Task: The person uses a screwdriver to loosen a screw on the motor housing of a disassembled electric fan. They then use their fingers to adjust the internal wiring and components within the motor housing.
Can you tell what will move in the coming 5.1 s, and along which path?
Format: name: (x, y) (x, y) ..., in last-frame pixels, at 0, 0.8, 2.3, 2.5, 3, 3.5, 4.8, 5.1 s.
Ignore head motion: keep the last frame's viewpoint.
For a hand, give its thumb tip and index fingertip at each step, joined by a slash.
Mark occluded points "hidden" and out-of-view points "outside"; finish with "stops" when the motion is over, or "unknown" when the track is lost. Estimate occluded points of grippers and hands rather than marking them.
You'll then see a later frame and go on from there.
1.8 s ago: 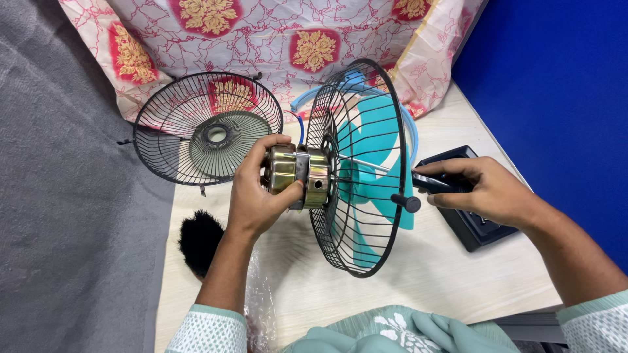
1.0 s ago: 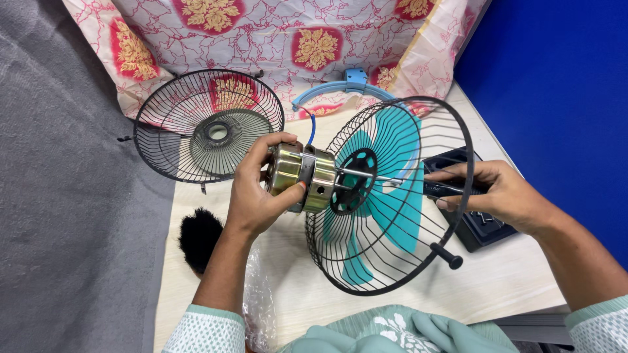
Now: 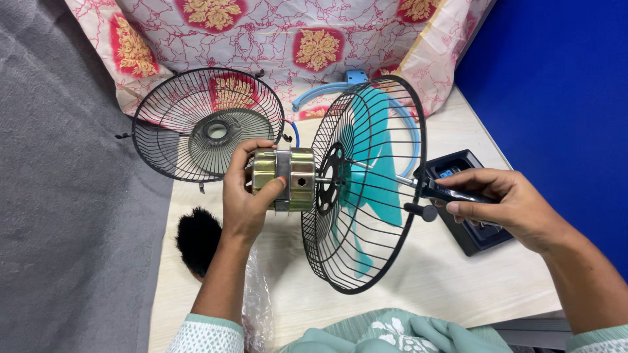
brass-colored fan motor: (284, 179) (292, 180) (280, 180) (279, 179) (284, 179) (268, 181) (278, 182) (278, 183)
black wire rear fan guard with knob: (363, 184) (351, 188) (357, 192) (356, 188) (347, 185) (359, 185) (350, 194) (349, 195)
black-handled screwdriver: (424, 187) (419, 186) (426, 172) (424, 173) (418, 172) (427, 176) (421, 174) (420, 175)
left hand: (280, 181)/(270, 146) (286, 187)/(281, 142) (278, 167)/(265, 144) (275, 165)/(263, 144) (282, 166)/(269, 143) (263, 166)/(251, 147) (275, 167)/(263, 147) (275, 168)/(262, 147)
right hand: (453, 211)/(442, 186) (438, 207)/(429, 181) (459, 195)/(452, 171) (447, 194)/(443, 173) (444, 195)/(436, 168) (461, 193)/(438, 171) (442, 201)/(429, 170) (443, 203)/(427, 169)

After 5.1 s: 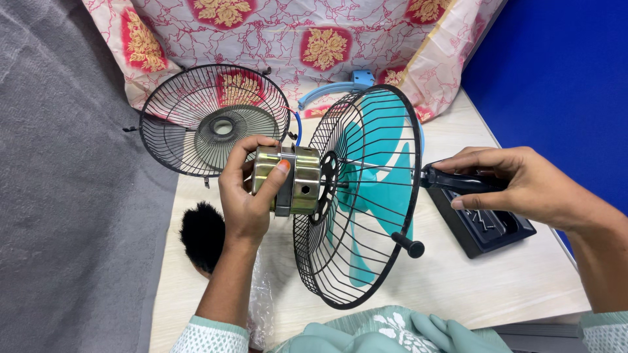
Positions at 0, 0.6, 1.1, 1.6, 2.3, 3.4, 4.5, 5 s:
brass-colored fan motor: (286, 180) (291, 181) (300, 183) (300, 185) (303, 189) stops
black wire rear fan guard with knob: (357, 195) (363, 200) (379, 209) (376, 209) (377, 214) (374, 209) (375, 219) (373, 219)
black-handled screwdriver: (428, 177) (424, 179) (412, 179) (407, 180) (409, 188) (403, 181) (405, 183) (403, 188)
left hand: (284, 165)/(272, 143) (290, 167)/(277, 144) (304, 172)/(290, 145) (300, 175)/(288, 149) (305, 179)/(293, 152) (298, 167)/(302, 149) (293, 166)/(304, 154) (292, 167)/(302, 154)
right hand: (451, 206)/(435, 172) (450, 202)/(437, 174) (445, 199)/(430, 175) (440, 202)/(426, 178) (442, 209)/(428, 186) (430, 178)/(425, 197) (420, 206)/(420, 176) (441, 180)/(429, 196)

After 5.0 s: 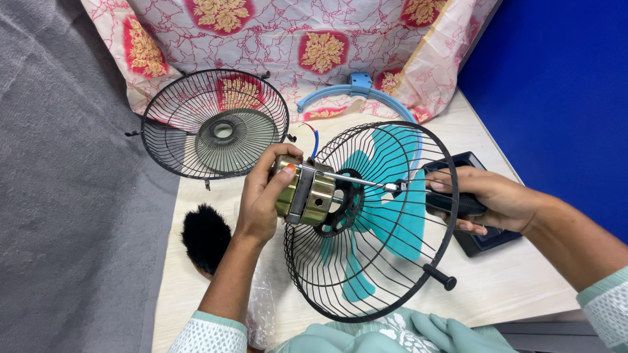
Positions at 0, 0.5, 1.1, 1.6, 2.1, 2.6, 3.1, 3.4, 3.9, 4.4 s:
right hand: (438, 179)/(427, 195) (431, 196)/(422, 180) (426, 211)/(421, 189) (441, 197)/(427, 178) (444, 186)/(429, 182) (434, 172)/(428, 204) (427, 168)/(424, 195) (437, 173)/(432, 193) (437, 170)/(428, 192) (426, 168)/(422, 190)

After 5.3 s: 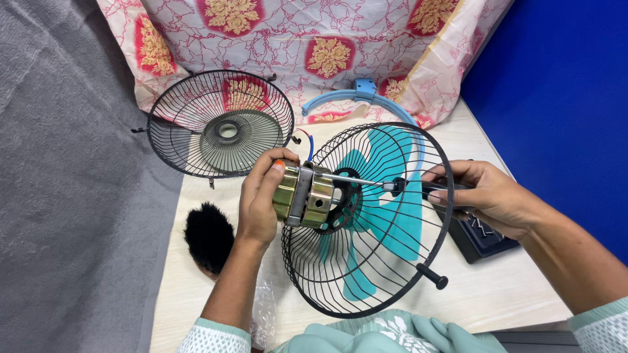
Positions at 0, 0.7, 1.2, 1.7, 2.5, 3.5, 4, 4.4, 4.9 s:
right hand: (437, 190)/(427, 183) (440, 197)/(430, 180) (435, 200)/(424, 175) (432, 194)/(429, 179) (437, 195)/(428, 174) (434, 195)/(431, 174) (430, 174)/(423, 176) (450, 171)/(429, 183) (439, 183)/(425, 176)

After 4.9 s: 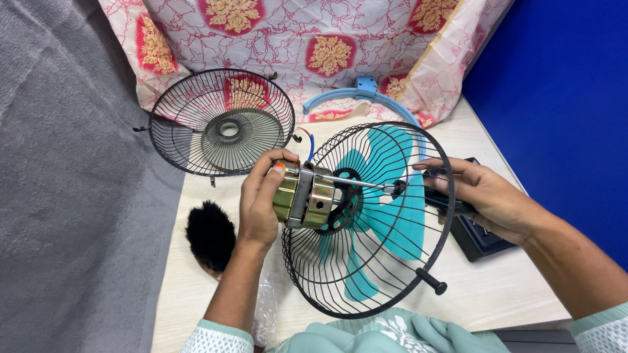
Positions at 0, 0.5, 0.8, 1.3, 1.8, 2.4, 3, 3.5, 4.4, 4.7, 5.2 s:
black-handled screwdriver: (399, 189) (400, 190) (401, 190) (401, 190) (401, 193) (402, 186) (398, 180) stops
right hand: (441, 182)/(426, 175) (437, 199)/(427, 175) (435, 183)/(429, 183) (430, 176)/(420, 180) (443, 163)/(427, 193) (452, 180)/(436, 177) (453, 171)/(438, 151) (451, 180)/(446, 162) (448, 190)/(446, 158) (463, 163)/(438, 167) (444, 198)/(440, 157)

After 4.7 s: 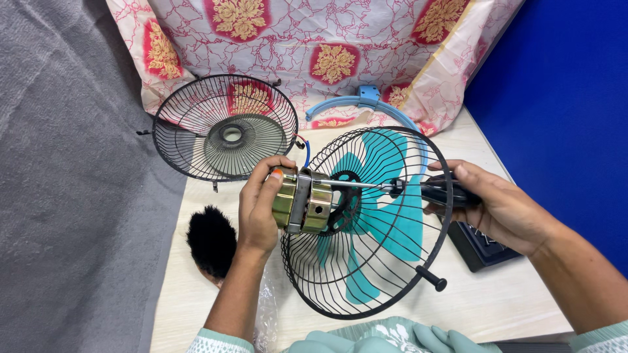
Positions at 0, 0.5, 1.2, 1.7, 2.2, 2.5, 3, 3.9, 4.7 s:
right hand: (462, 172)/(437, 175) (443, 206)/(439, 165) (449, 204)/(447, 164) (446, 177)/(429, 167) (450, 172)/(429, 183) (442, 205)/(438, 167) (450, 200)/(443, 178) (446, 175)/(426, 184) (441, 204)/(430, 192)

